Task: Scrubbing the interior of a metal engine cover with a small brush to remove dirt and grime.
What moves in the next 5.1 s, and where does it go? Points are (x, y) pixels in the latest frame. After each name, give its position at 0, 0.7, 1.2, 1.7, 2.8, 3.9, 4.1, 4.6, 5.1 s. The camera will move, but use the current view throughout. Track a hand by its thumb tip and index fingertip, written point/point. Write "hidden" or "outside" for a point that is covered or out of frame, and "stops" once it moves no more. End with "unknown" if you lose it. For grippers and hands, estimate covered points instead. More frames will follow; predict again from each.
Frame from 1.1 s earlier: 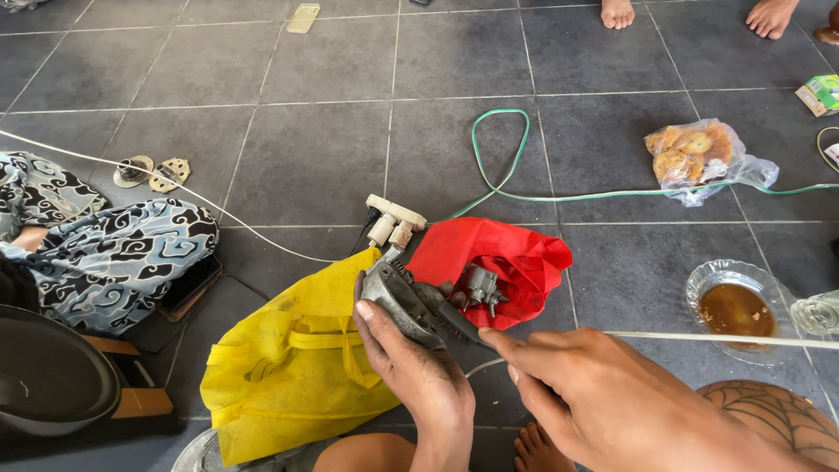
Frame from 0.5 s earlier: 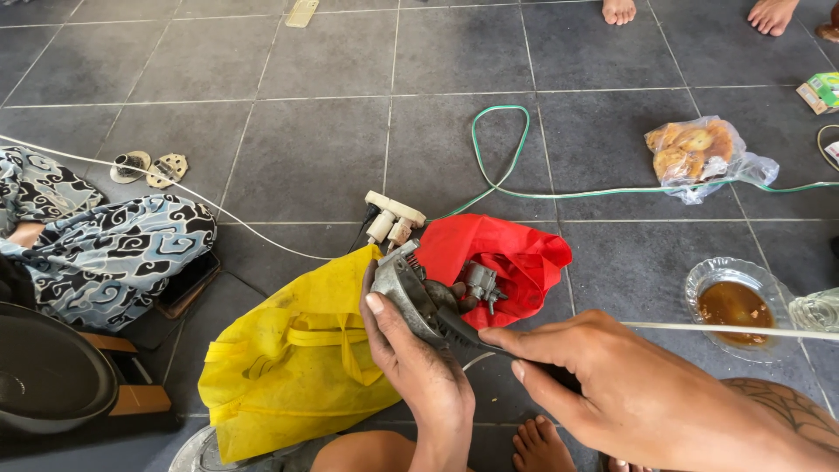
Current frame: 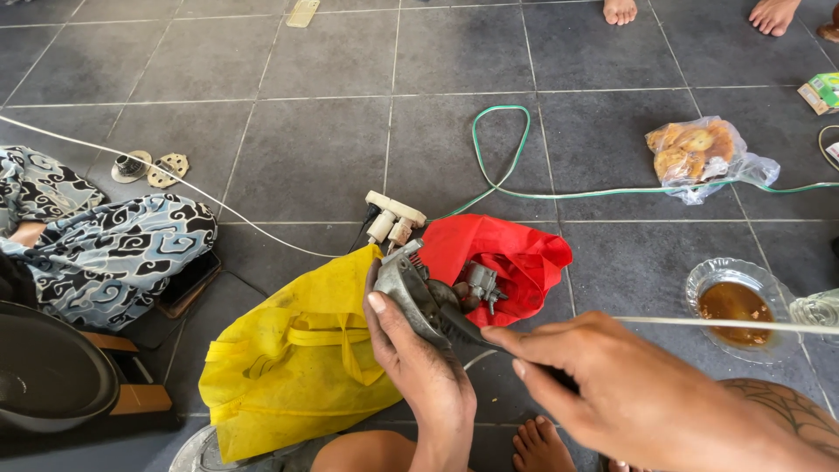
gray metal engine cover: (410, 298) (407, 287) (408, 292) (448, 288) (465, 298) (502, 314) (496, 312) (488, 306) (476, 306)
small black brush: (476, 336) (432, 304) (442, 312) (478, 291) (523, 357) (549, 361) (547, 364) (538, 350) (538, 346)
left hand: (372, 296)/(375, 257) (378, 290)/(375, 264) (377, 289)/(390, 267) (419, 282)/(442, 255) (465, 296)/(467, 262) (491, 305)/(519, 287) (483, 300)/(504, 277) (496, 304)/(498, 279) (483, 311)/(474, 279)
right hand: (512, 368)/(470, 337) (454, 392)/(443, 323) (469, 376)/(447, 335) (508, 358)/(487, 291) (530, 397)/(535, 440) (569, 407)/(551, 381) (552, 408)/(544, 433) (553, 394)/(557, 429) (553, 379)/(543, 406)

